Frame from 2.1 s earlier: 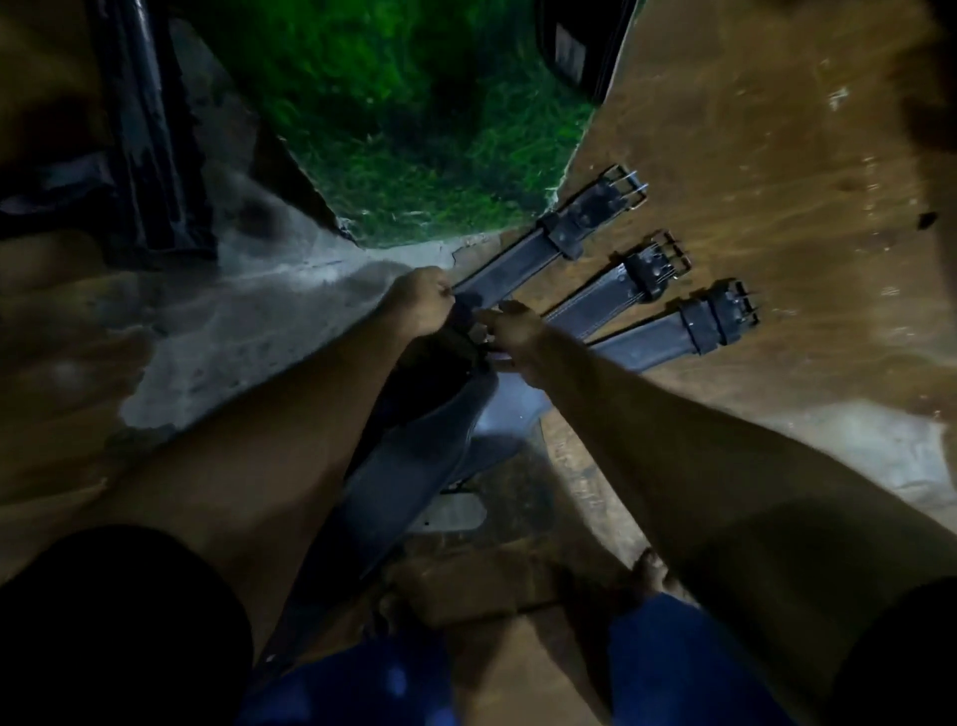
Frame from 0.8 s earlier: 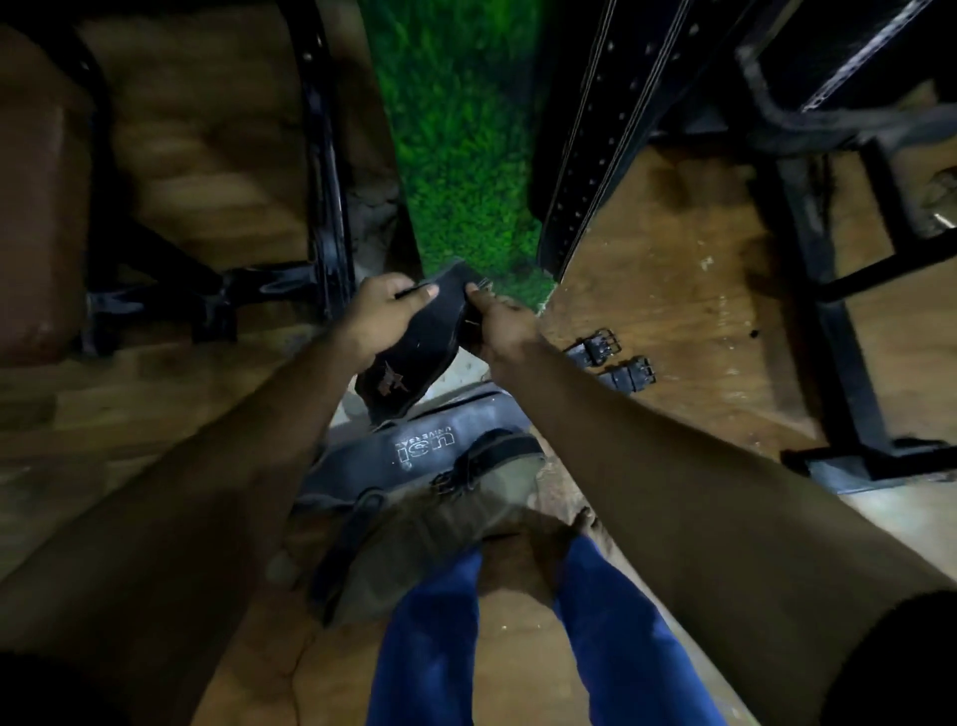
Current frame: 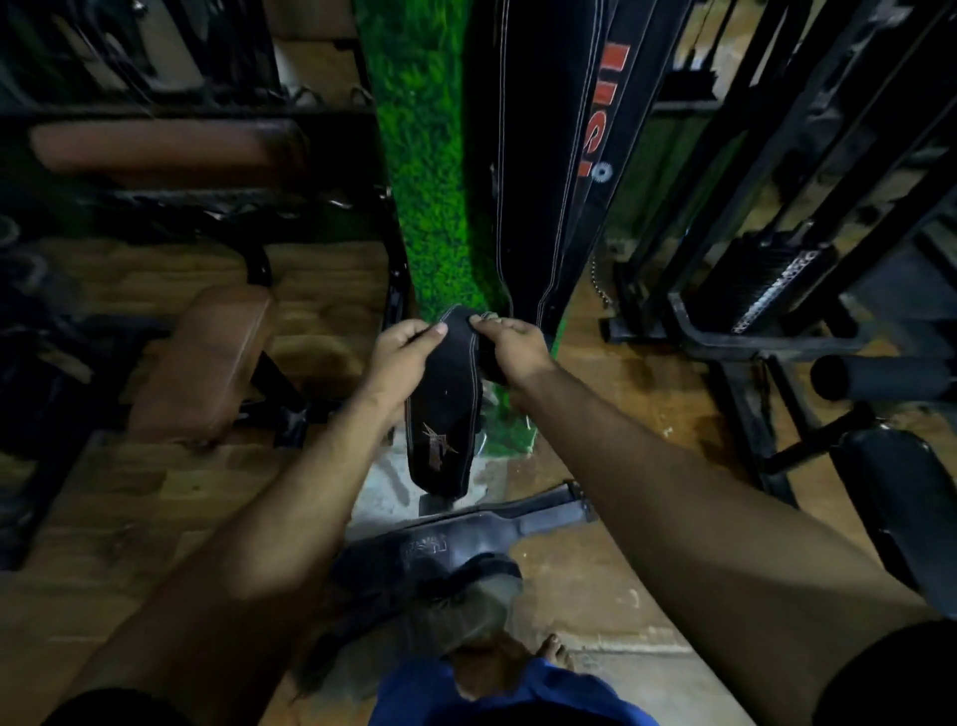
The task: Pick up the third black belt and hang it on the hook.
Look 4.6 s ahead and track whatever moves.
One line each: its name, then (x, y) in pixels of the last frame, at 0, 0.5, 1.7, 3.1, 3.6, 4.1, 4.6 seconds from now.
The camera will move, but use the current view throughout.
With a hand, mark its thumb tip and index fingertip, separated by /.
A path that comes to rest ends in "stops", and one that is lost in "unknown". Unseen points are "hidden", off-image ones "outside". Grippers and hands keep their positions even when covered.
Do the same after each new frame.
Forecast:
black leather belt with red star logo: (443, 427) (485, 385) (389, 331) (445, 212) (522, 230) (490, 247) (414, 299)
left hand: (447, 329)/(445, 348) (469, 191)/(476, 196) outside outside (530, 51)/(543, 47) outside outside
right hand: (470, 325)/(483, 335) (483, 184)/(474, 234) outside outside outside outside outside

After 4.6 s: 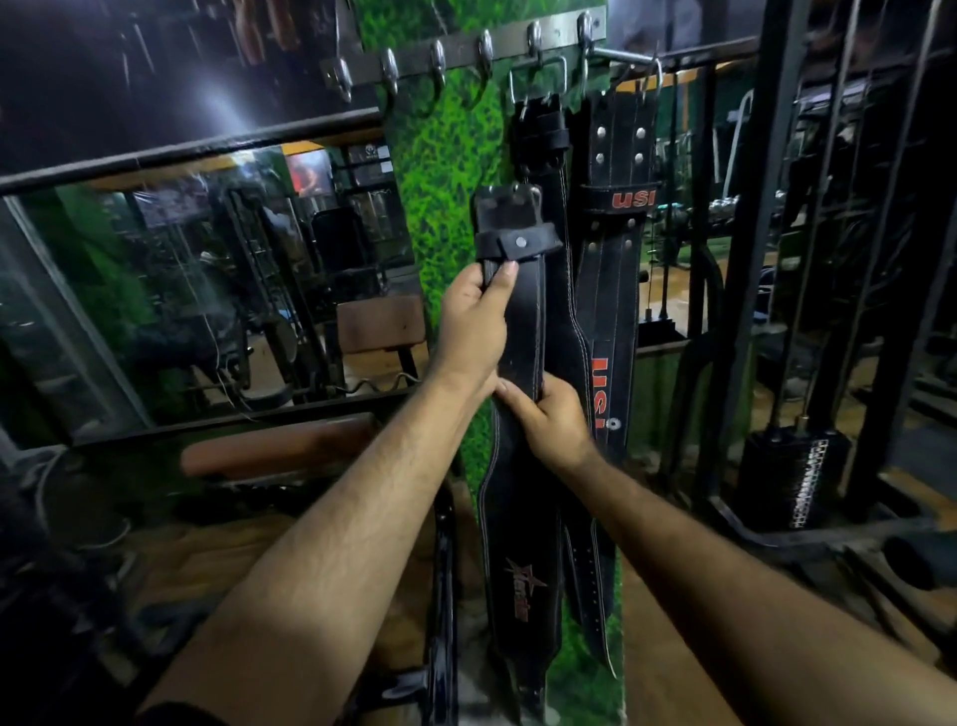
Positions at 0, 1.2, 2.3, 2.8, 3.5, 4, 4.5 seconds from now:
black leather belt with red star logo: (520, 539) (531, 492) (551, 497) (550, 439) (507, 429) (531, 461) (530, 463)
left hand: (510, 273)/(519, 281) (465, 243)/(474, 248) (485, 168)/(490, 194) (472, 112)/(478, 119) (473, 86)/(475, 103) (506, 215)/(506, 215) (515, 366)/(521, 361)
right hand: (496, 382)/(493, 381) (517, 321)/(514, 351) (511, 218)/(519, 206) (505, 120)/(512, 159) (497, 99)/(515, 119) (508, 257)/(531, 265) (515, 366)/(524, 377)

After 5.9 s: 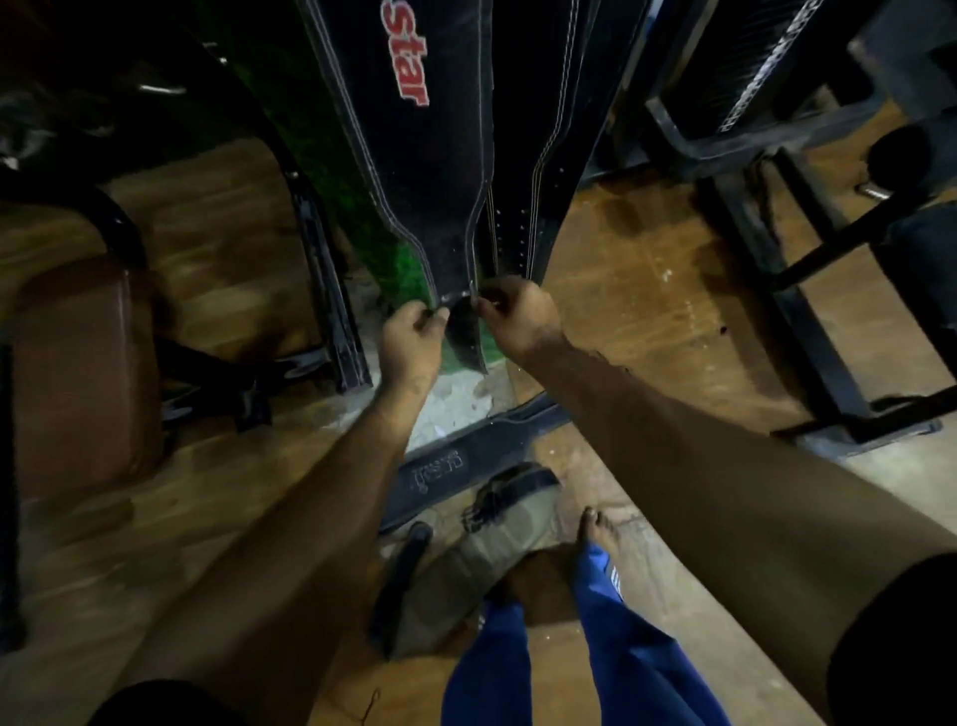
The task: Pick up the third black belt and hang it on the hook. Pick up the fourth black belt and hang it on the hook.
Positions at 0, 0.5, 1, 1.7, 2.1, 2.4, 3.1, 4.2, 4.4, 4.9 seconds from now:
black Iron Blast leather belt: (464, 436) (464, 436) (464, 436) (519, 423) (517, 421) (506, 426) (479, 476) (442, 233) (325, 162) (332, 113)
left hand: (448, 310)/(442, 326) (496, 406)/(493, 411) (532, 403)/(530, 401) (520, 410)/(517, 415) (521, 382)/(520, 386) (511, 366)/(508, 375) (476, 253)/(484, 264) unknown
right hand: (472, 300)/(477, 298) (523, 413)/(517, 415) (548, 405)/(545, 405) (537, 408)/(534, 412) (535, 389)/(535, 402) (527, 379)/(537, 391) (513, 270)/(504, 306) unknown

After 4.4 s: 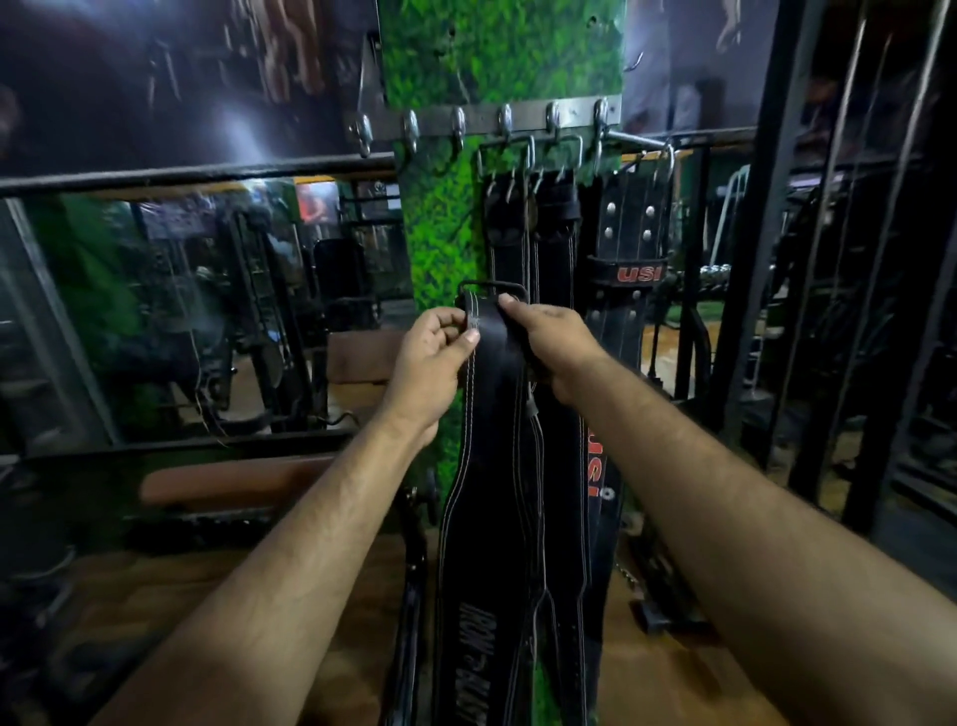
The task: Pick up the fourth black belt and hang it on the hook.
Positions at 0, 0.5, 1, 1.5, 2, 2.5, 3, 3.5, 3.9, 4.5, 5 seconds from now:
black Iron Blast leather belt: (484, 584) (492, 568) (569, 536) (555, 612) (530, 590) (541, 613) (512, 627) (480, 619) (477, 629) (481, 649) (446, 627)
left hand: (473, 336)/(474, 323) (474, 292)/(475, 317) (517, 328)/(513, 337) (546, 490)/(543, 467) (497, 322)/(492, 352) (517, 495)/(513, 488) (470, 356)/(478, 351) (468, 346)/(477, 335) (422, 333)/(430, 316) (408, 331)/(417, 318) (399, 333)/(406, 313)
right hand: (498, 302)/(494, 324) (491, 278)/(498, 296) (524, 223)/(533, 245) (549, 279)/(557, 301) (496, 297)/(514, 308) (500, 334)/(518, 348) (489, 345)/(510, 352) (463, 412)/(466, 409) (443, 489)/(446, 488) (433, 486)/(432, 481) (458, 453)/(458, 454)

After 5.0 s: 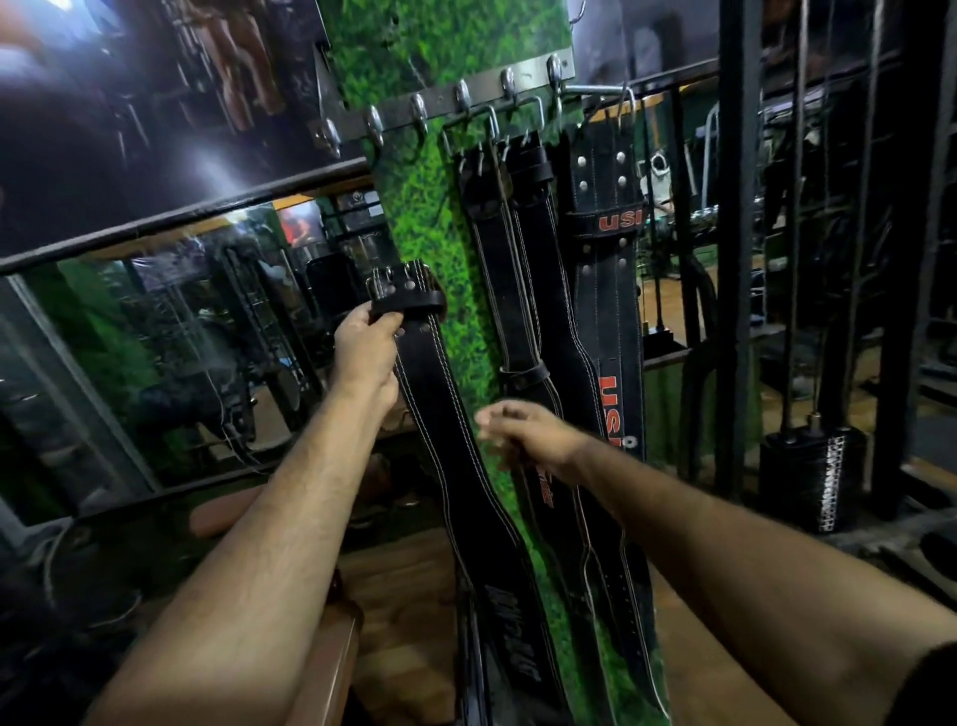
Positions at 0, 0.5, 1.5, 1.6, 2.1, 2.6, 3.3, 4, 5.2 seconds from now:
black Iron Blast leather belt: (496, 584) (486, 594) (594, 550) (588, 548) (505, 496) (491, 455) (543, 472) (519, 494) (526, 514)
left hand: (401, 321)/(403, 301) (429, 356)/(428, 340) (445, 259)/(460, 264) (443, 251)/(459, 259) (417, 172)/(433, 188) (403, 141)/(403, 158) (451, 242)/(445, 249) (484, 373)/(475, 392) (548, 591)/(539, 584)
right hand: (478, 423)/(477, 425) (444, 314)/(473, 333) (479, 259)/(493, 269) (479, 255)/(500, 261) (452, 184)/(456, 205) (430, 149)/(450, 171) (450, 281)/(474, 295) (484, 402)/(506, 406) (543, 594)/(549, 583)

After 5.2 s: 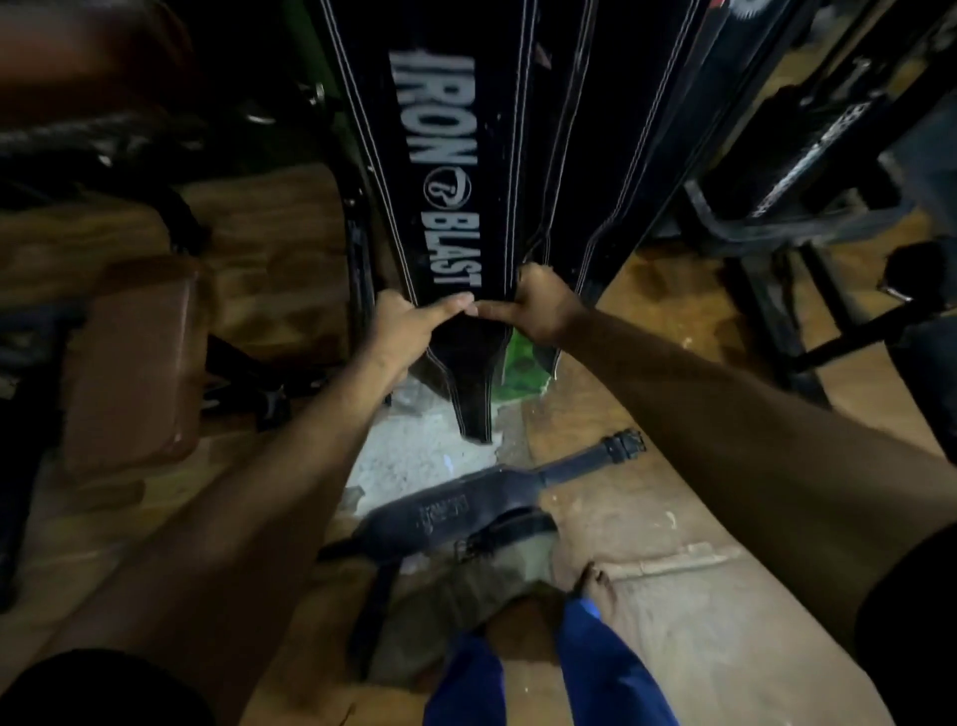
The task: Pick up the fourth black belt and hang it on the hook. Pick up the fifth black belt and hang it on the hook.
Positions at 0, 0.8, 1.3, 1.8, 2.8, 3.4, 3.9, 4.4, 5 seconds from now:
black Iron Blast leather belt: (441, 165) (465, 246) (469, 347) stops
black leather belt with double keeper loops: (446, 513) (446, 513) (446, 513) (457, 501) (488, 495) (518, 553) (494, 605) (504, 669) (828, 333)
left hand: (470, 299)/(456, 287) (474, 407)/(463, 416) (538, 480)/(536, 485) (534, 483)/(526, 468) (517, 420)/(508, 440) (538, 390)/(530, 390) (511, 213)/(531, 217) unknown
right hand: (463, 308)/(471, 283) (511, 394)/(512, 403) (547, 478)/(547, 482) (544, 481)/(543, 489) (528, 429)/(520, 439) (560, 331)/(548, 341) outside/(601, 137) unknown

